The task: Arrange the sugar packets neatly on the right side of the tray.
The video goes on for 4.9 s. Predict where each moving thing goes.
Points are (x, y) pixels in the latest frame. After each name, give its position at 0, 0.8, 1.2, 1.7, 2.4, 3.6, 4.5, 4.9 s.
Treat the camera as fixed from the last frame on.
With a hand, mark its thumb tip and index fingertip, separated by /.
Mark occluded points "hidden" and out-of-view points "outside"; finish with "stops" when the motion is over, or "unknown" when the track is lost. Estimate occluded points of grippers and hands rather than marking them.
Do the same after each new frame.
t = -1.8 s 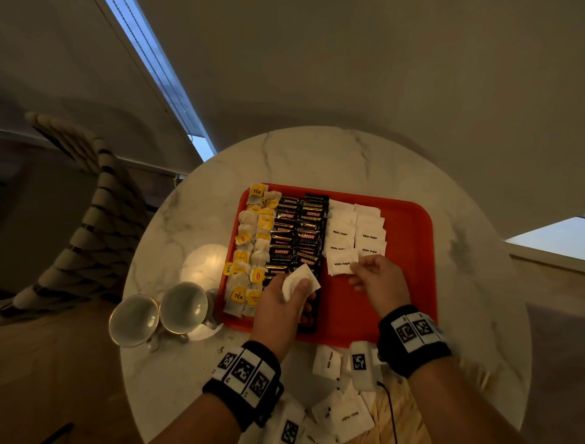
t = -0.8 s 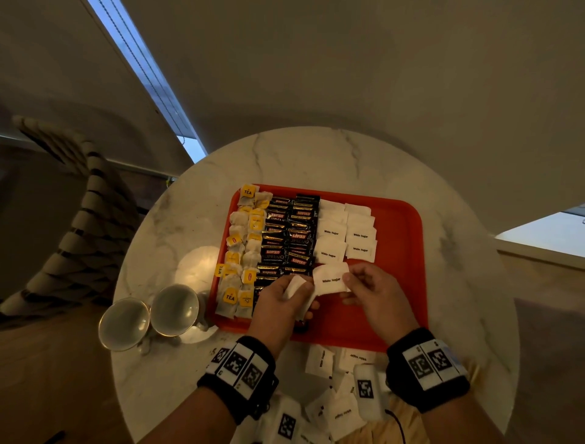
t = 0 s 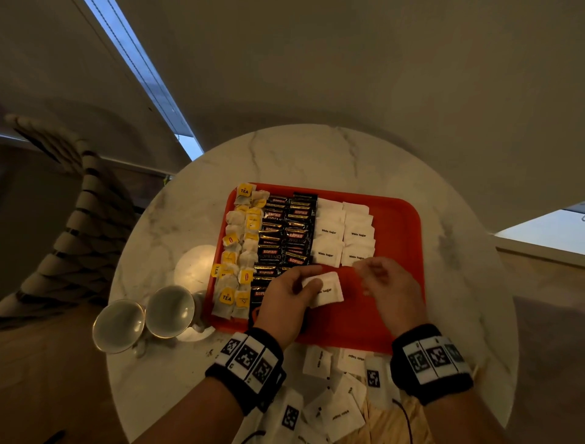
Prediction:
white sugar packet: (325, 288) (326, 260) (326, 255) (327, 261) stops
white sugar packet: hidden hidden hidden hidden hidden (316, 395) (361, 388) (345, 399)
left hand: (316, 277)/(322, 267) (342, 288)/(341, 260) (339, 287)/(342, 259) (321, 361)/(327, 346) (305, 380)/(309, 346) (284, 360)/(295, 368) (308, 354)/(305, 344) (324, 357)/(323, 348)
right hand: (356, 263)/(359, 263) (359, 266)/(355, 249) (358, 264)/(355, 245) (354, 363)/(348, 358) (338, 401)/(334, 353) (324, 386)/(313, 374) (343, 365)/(340, 357) (333, 375)/(332, 355)

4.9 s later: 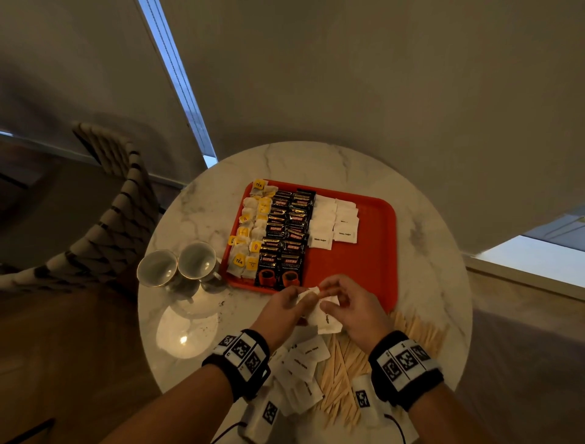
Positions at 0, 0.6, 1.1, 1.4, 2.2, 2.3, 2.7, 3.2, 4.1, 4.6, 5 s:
white sugar packet: (327, 316) (338, 268) (343, 241) (344, 242) (343, 237) (343, 237) (343, 237) (343, 237) (343, 237) hidden hidden
white sugar packet: (306, 298) (314, 290) (305, 286) (310, 272) (317, 280) (320, 271) (322, 249) (320, 243) stops
white sugar packet: hidden hidden hidden hidden hidden hidden (295, 269) (308, 266) (339, 261) (346, 249) (343, 248)
white sugar packet: hidden hidden hidden hidden hidden (298, 260) (284, 263) (293, 259) (314, 258) (315, 262) (319, 268)
left hand: (314, 293)/(313, 294) (313, 280)/(309, 280) (304, 277)/(300, 277) (308, 263)/(304, 264) (314, 264)/(311, 262) (309, 258)/(308, 260) (292, 262)/(292, 263) (298, 259)/(294, 252) (326, 260)/(323, 255) (311, 259)/(307, 251) (309, 254)/(314, 252)
right hand: (319, 303)/(320, 285) (351, 266)/(349, 260) (356, 238)/(356, 235) (354, 235)/(363, 234) (319, 265)/(316, 254) (325, 261)/(321, 255) (330, 250)/(332, 249) (313, 250)/(317, 252) (333, 261)/(337, 244) (352, 247)/(353, 239) (336, 242)/(337, 237)

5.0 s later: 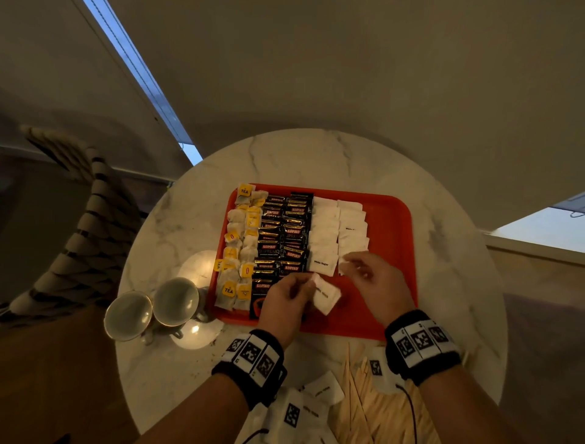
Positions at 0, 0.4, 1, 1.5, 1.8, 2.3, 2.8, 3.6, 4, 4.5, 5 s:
white sugar packet: (324, 294) (331, 284) (322, 270) stops
white sugar packet: hidden hidden hidden hidden hidden hidden (320, 358) (351, 294) (348, 272) stops
white sugar packet: hidden hidden hidden hidden hidden hidden hidden (317, 359) (310, 340) (320, 306) (321, 304)
white sugar packet: hidden hidden hidden hidden hidden hidden hidden (292, 338) (282, 326) (288, 308) (289, 312)
white sugar packet: hidden hidden hidden hidden hidden hidden hidden hidden (288, 349) (299, 332) (304, 336)
left hand: (310, 281)/(315, 276) (318, 283)/(316, 275) (336, 295)/(339, 272) (325, 318)/(329, 311) (304, 400)/(291, 361) (292, 400)/(290, 374) (297, 349)/(296, 342) (310, 343)/(301, 331) (298, 328)/(292, 319) (306, 309)/(300, 302) (309, 309)/(305, 307)
right hand: (342, 265)/(343, 258) (340, 282)/(342, 284) (356, 264)/(374, 253) (347, 299)/(355, 291) (309, 411)/(312, 364) (312, 402)/(304, 384) (313, 360)/(316, 349) (362, 294)/(363, 287) (358, 271)/(362, 270) (325, 303)/(322, 293) (320, 312)/(328, 291)

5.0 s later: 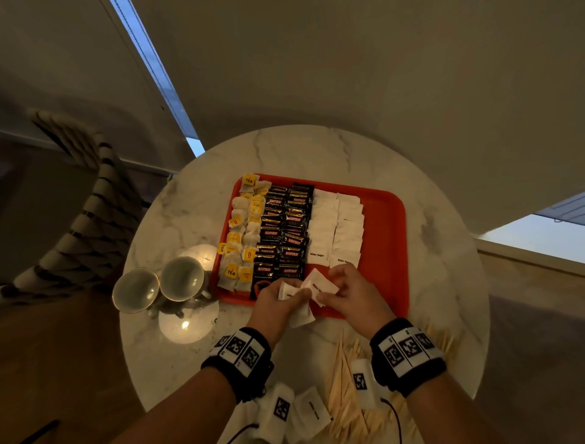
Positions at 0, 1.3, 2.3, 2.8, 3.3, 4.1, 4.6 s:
white sugar packet: (319, 286) (329, 280) (319, 268) hidden hidden hidden hidden
white sugar packet: (289, 292) hidden (331, 295) (320, 279) stops
white sugar packet: (302, 315) (318, 314) (297, 329) (287, 336) (304, 310) (346, 286) (346, 283)
left hand: (308, 290)/(304, 289) (322, 286)/(317, 288) (322, 288)/(322, 285) (293, 297)/(304, 296) (305, 288)/(301, 275) (331, 293)/(334, 281) (295, 353)/(301, 343)
right hand: (318, 293)/(326, 274) (330, 287)/(332, 274) (336, 278)/(343, 267) (334, 270)/(326, 265) (307, 297)/(311, 291) (353, 283)/(358, 284) (329, 335)/(334, 332)

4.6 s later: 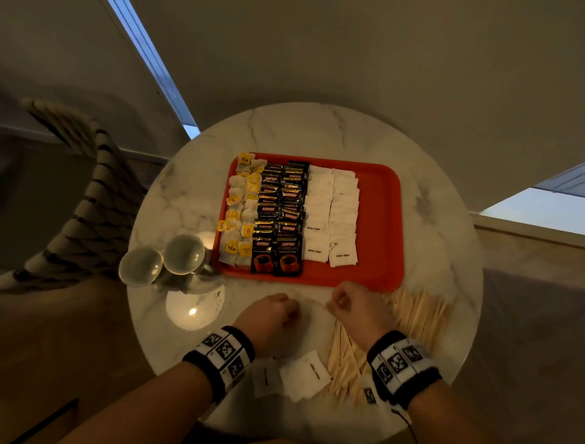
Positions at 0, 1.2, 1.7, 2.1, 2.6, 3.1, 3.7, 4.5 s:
white sugar packet: (309, 373) (305, 334) (293, 296) (323, 271) (316, 260) (315, 249) hidden hidden
white sugar packet: hidden hidden hidden (275, 282) (283, 290) (328, 273) (343, 257) (343, 253)
white sugar packet: hidden hidden hidden hidden hidden (301, 268) (319, 265) (315, 267)
white sugar packet: hidden hidden hidden hidden hidden (283, 271) (304, 265) (285, 268)
left hand: (294, 320)/(300, 311) (287, 315)/(292, 319) (282, 296)/(282, 287) (270, 281)/(270, 273) (276, 291)/(274, 283) (298, 269)/(295, 264) (316, 262)/(315, 259) (283, 269)/(284, 266)
right hand: (325, 301)/(331, 298) (292, 331)/(304, 322) (297, 301)/(297, 294) (331, 271)/(334, 268) (322, 257)/(333, 260) (338, 268)/(338, 264) (339, 253)/(355, 253) (324, 265)/(330, 268)

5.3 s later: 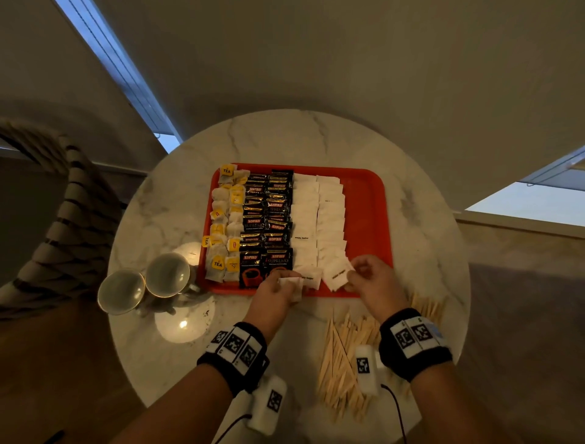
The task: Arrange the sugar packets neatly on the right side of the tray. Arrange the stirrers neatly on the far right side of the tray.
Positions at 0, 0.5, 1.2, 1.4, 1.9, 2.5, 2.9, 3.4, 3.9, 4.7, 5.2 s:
white sugar packet: (291, 288) (292, 275) (335, 276) (330, 278) (328, 279) (328, 279) (328, 279) (328, 279) (328, 279) (328, 279) hidden
bunch of wooden stirrers: (338, 362) (338, 362) (338, 362) (338, 362) (338, 362) (338, 362) (338, 362) (338, 362) (349, 353) (308, 327) (303, 300)
left hand: (295, 280)/(300, 277) (286, 275)/(289, 265) (307, 271)/(310, 265) (312, 281)/(320, 266) (317, 274)/(318, 258) (333, 239)/(328, 215) (334, 240)/(328, 219) (331, 280)/(329, 266) (355, 363)/(332, 321) (302, 351)/(294, 331) (305, 321)/(305, 314)
right hand: (346, 273)/(347, 265) (342, 272)/(349, 275) (348, 272)/(333, 265) (335, 276)/(347, 257) (328, 267)/(337, 253) (348, 228)/(352, 204) (345, 227)/(346, 201) (346, 261)/(350, 254) (352, 340)/(365, 351) (334, 326)/(328, 307) (317, 293)/(314, 280)

